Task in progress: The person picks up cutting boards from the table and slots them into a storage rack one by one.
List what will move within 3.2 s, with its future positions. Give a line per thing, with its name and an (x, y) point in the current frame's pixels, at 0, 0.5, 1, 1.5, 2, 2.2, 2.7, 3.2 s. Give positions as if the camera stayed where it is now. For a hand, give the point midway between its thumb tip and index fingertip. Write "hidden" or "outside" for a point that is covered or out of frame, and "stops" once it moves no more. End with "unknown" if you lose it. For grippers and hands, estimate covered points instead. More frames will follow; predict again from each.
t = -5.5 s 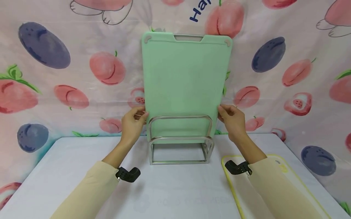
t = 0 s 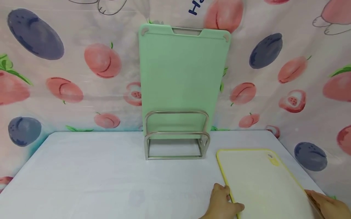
white cutting board with yellow rim: (264, 187) (262, 185) (261, 182) (257, 180) (256, 177) (255, 177) (254, 174) (252, 172)
left hand: (236, 196) (236, 195) (236, 189) (231, 185) (226, 182) (225, 180) (224, 176) (224, 171)

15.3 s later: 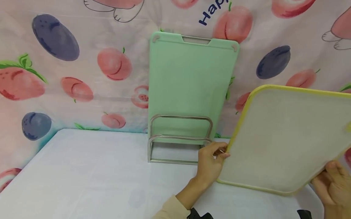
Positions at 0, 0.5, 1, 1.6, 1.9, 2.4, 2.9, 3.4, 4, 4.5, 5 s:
white cutting board with yellow rim: (285, 140) (282, 134) (280, 126) (281, 121) (280, 119) (277, 115) (272, 114) (265, 114) (261, 111) (254, 108) (251, 107)
left hand: (231, 151) (227, 143) (225, 136) (225, 131) (224, 128) (220, 124) (215, 124) (211, 125) (209, 124) (201, 121) (199, 122)

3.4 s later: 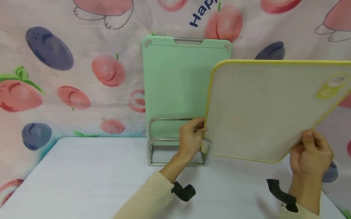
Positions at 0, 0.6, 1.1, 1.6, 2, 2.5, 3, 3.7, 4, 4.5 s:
white cutting board with yellow rim: (262, 112) (257, 109) (250, 106) (247, 106) (244, 106) (241, 106) (238, 106) (234, 106) (233, 106) (230, 106)
left hand: (208, 125) (206, 124) (198, 122) (196, 123) (194, 123) (192, 123) (189, 123) (185, 122) (184, 122) (181, 122)
right hand: (307, 130) (301, 125) (290, 122) (286, 122) (284, 121) (279, 121) (277, 121) (274, 120) (272, 120) (268, 120)

